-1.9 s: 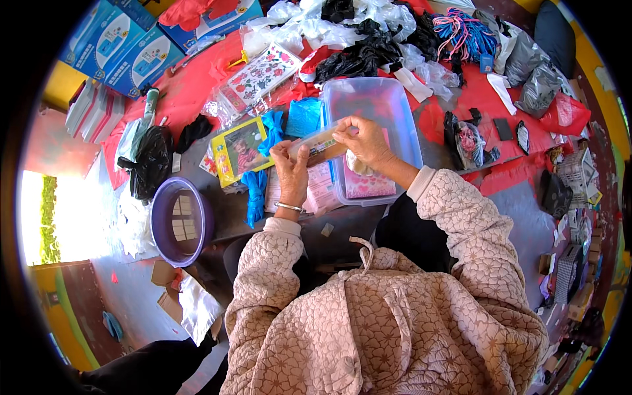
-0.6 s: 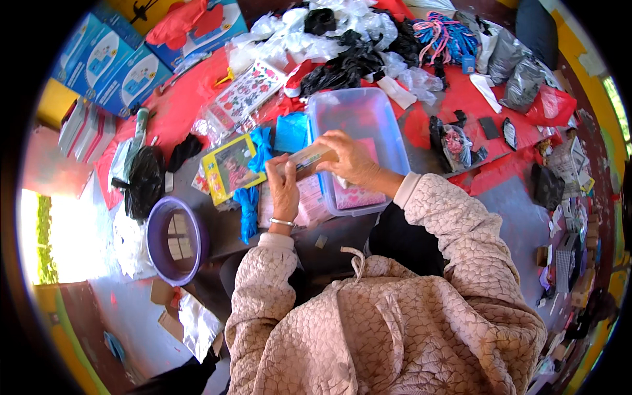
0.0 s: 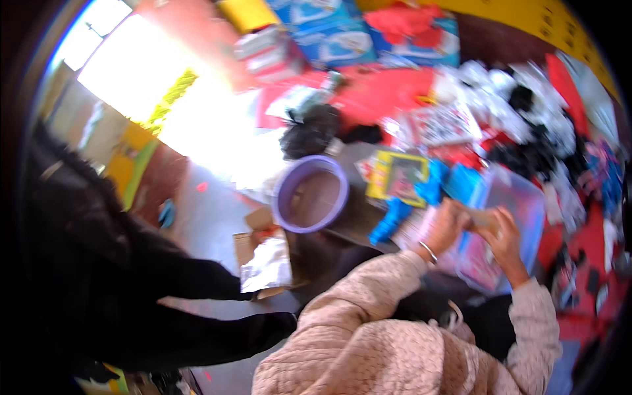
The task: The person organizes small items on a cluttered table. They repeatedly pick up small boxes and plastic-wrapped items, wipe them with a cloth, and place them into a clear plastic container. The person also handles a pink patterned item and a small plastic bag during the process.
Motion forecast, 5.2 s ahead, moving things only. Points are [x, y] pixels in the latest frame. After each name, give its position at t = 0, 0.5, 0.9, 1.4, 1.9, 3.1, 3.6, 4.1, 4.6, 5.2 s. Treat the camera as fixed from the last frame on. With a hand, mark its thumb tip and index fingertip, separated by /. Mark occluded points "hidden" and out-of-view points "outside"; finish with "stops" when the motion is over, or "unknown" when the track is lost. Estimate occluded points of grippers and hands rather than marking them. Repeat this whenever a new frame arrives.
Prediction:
clear plastic marker case with green label: [479, 219] [473, 216] [476, 223] [478, 223] [478, 226] [476, 224] [477, 223] [475, 221] [476, 222] [518, 187]
crumpled white cloth: [489, 255] [491, 258] [493, 261] [497, 261] hidden hidden hidden hidden hidden [535, 215]
left hand: [464, 216]/[459, 207] [463, 219]/[458, 202] [466, 225]/[459, 208] [472, 221]/[466, 211] [469, 225]/[468, 214] [471, 232]/[467, 218] [471, 230]/[466, 216] [474, 225]/[467, 211] [468, 234]/[473, 210] [461, 217]/[456, 186]
right hand: [484, 229]/[494, 211] [483, 230]/[494, 210] [484, 238]/[495, 217] [485, 240]/[495, 217] [484, 245]/[493, 222] [483, 246]/[485, 223] [484, 243]/[489, 219] [483, 240]/[493, 217] [494, 235]/[498, 215] [531, 199]/[533, 181]

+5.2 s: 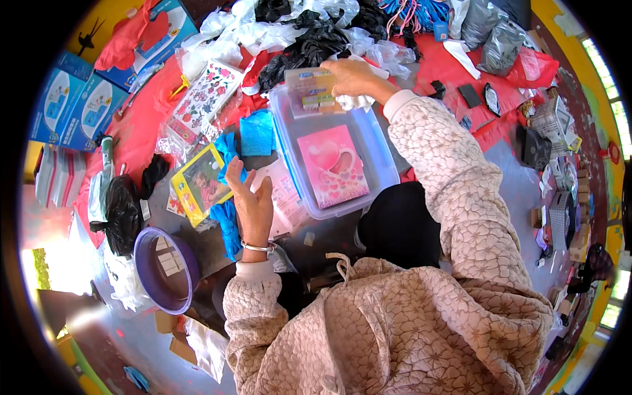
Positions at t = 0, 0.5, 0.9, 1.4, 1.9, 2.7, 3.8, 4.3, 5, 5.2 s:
clear plastic marker case with green label: [312, 92] [308, 112] [308, 112] [306, 111] [308, 112] [310, 106] [322, 118] [302, 114] [312, 117] [303, 122]
crumpled white cloth: [354, 101] [333, 104] [333, 111] [337, 125] [341, 128] [338, 140] [355, 122] [342, 126] [348, 128] [340, 130]
left hand: [266, 180]/[236, 158] [282, 190]/[269, 170] [294, 197]/[284, 175] [309, 208]/[279, 191] [313, 206]/[294, 191] [312, 128]/[306, 91] [304, 124]/[300, 114] [288, 130]/[285, 126] [294, 117]/[286, 113] [288, 123]/[281, 121]
right hand: [336, 91]/[326, 72] [320, 105]/[310, 93] [314, 102]/[318, 87] [316, 108]/[321, 116] [316, 114]/[326, 119] [317, 127]/[320, 112] [324, 112]/[319, 108] [316, 111]/[315, 109] [331, 112]/[320, 110] [319, 119]/[313, 113]

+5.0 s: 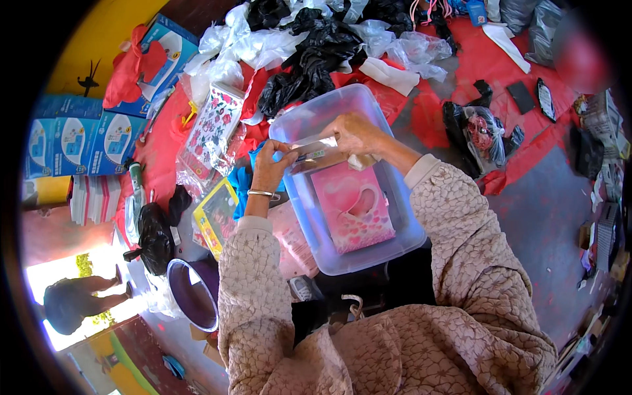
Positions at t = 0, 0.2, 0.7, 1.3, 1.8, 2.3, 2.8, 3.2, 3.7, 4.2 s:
clear plastic marker case with green label: [316, 153] [308, 157] [327, 149] [332, 146] [328, 145] [328, 144] [321, 142] [321, 140] [318, 141] [318, 146]
crumpled white cloth: [361, 161] [353, 162] [363, 151] [364, 148] [362, 147] [364, 149] [366, 163] [355, 145] stops
left hand: [295, 155]/[286, 152] [291, 161]/[284, 158] [301, 152]/[298, 140] [313, 154]/[304, 135] [307, 152]/[300, 136] [328, 159]/[307, 132] [318, 158]/[301, 131] [304, 149]/[294, 116] [291, 172]/[287, 150] [295, 196]/[270, 167]
right hand: [338, 144]/[325, 142] [327, 151]/[320, 144] [330, 144]/[323, 137] [336, 136]/[324, 130] [329, 126]/[321, 128] [343, 121]/[332, 114] [334, 155]/[327, 123] [323, 137]/[321, 112] [323, 131]/[325, 118] [322, 135]/[324, 118]

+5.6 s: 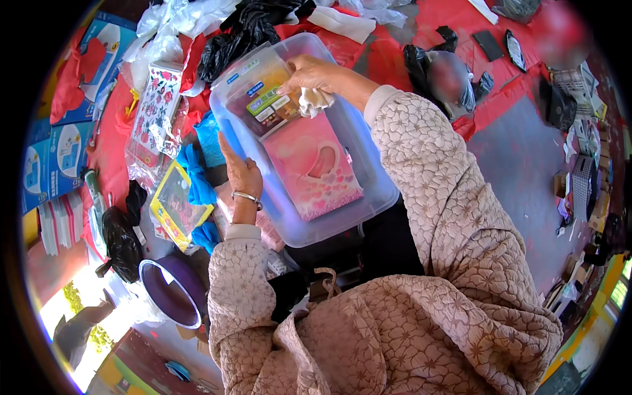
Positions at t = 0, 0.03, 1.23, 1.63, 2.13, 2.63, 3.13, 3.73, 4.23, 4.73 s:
clear plastic marker case with green label: [264, 95] [264, 93] [268, 52] [271, 68] [270, 75] [277, 108] [278, 119] [271, 118] [279, 118] [284, 129]
pink heart-patterned book: [312, 166] [312, 166] [312, 166] [319, 167] [321, 174] [325, 178] [324, 177] [326, 174] [327, 176] [326, 181]
crumpled white cloth: [315, 101] [317, 99] [345, 66] [332, 84] [333, 86] [332, 109] [310, 122] [311, 113] [323, 109] [324, 131]
left hand: [247, 162]/[220, 132] [247, 162]/[220, 132] [283, 148]/[274, 122] [308, 154]/[281, 129] [308, 158]/[285, 133] [318, 171]/[290, 147] [320, 171]/[290, 148] [305, 162]/[291, 129] [307, 169]/[291, 136] [319, 190]/[299, 153]
right hand: [282, 91]/[282, 82] [282, 90]/[282, 82] [298, 43]/[290, 39] [291, 62]/[290, 60] [290, 71]/[287, 65] [294, 101]/[293, 94] [279, 112]/[289, 108] [274, 90]/[288, 82] [298, 86]/[302, 79] [322, 137]/[297, 100]

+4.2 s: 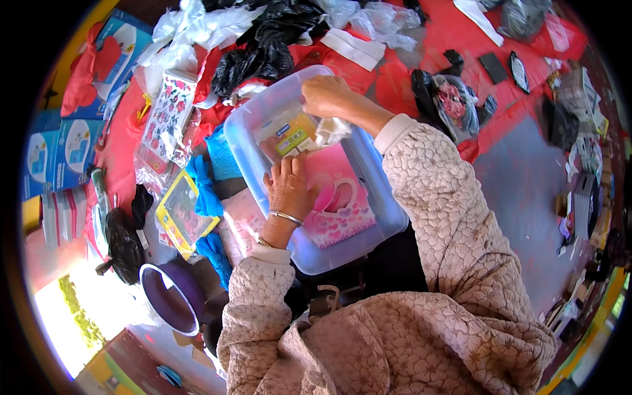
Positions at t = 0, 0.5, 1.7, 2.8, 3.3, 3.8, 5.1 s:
clear plastic marker case with green label: [288, 136] [294, 148] [280, 143] [287, 148] stops
pink heart-patterned book: [334, 197] [334, 201] [338, 200] [328, 198] [326, 201] [304, 157] [296, 108]
crumpled white cloth: [332, 130] [332, 152] hidden [360, 177] [375, 202] [364, 179] [315, 139]
left hand: [314, 188]/[300, 156] [325, 209]/[307, 173] [317, 213]/[303, 173] [303, 189]/[287, 170] [302, 200]/[287, 178] [243, 136]/[226, 106] [325, 273]/[323, 259]
right hand: [308, 106]/[312, 99] [330, 157]/[307, 120] [308, 168]/[280, 131] [337, 166]/[347, 144] [339, 203]/[356, 181] [328, 153]/[332, 146] [319, 107]/[316, 108]

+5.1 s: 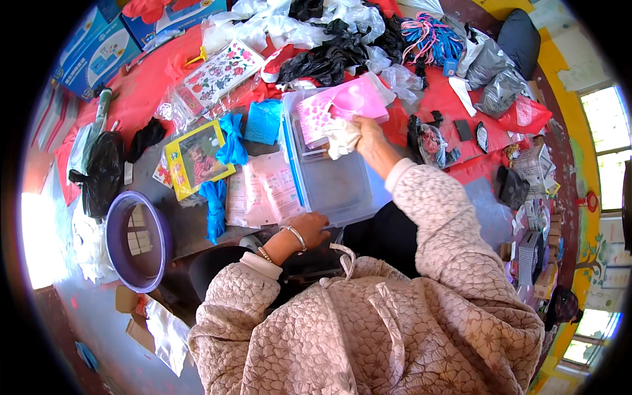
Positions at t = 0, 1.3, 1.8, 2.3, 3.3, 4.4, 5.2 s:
clear plastic marker case with green label: [314, 148] [316, 136] [312, 132] [333, 94] [355, 62] [311, 128] [313, 128]
pink heart-patterned book: [342, 110] [221, 136] [254, 140] [259, 142] [307, 175] [335, 182] [335, 182]
crumpled white cloth: [341, 137] [337, 162] [331, 160] [353, 138] [386, 115] [335, 157] [328, 154]
left hand: [327, 234]/[325, 225] [209, 158]/[214, 149] [228, 161]/[229, 146] [249, 161]/[249, 150] [289, 179]/[287, 170] [321, 227]/[320, 218] [323, 231]/[320, 221]
right hand: [353, 116]/[349, 117] [332, 144]/[333, 148] [322, 142]/[319, 145] [355, 119]/[352, 116] [384, 86]/[376, 82] [323, 135]/[325, 138] [327, 131]/[326, 138]

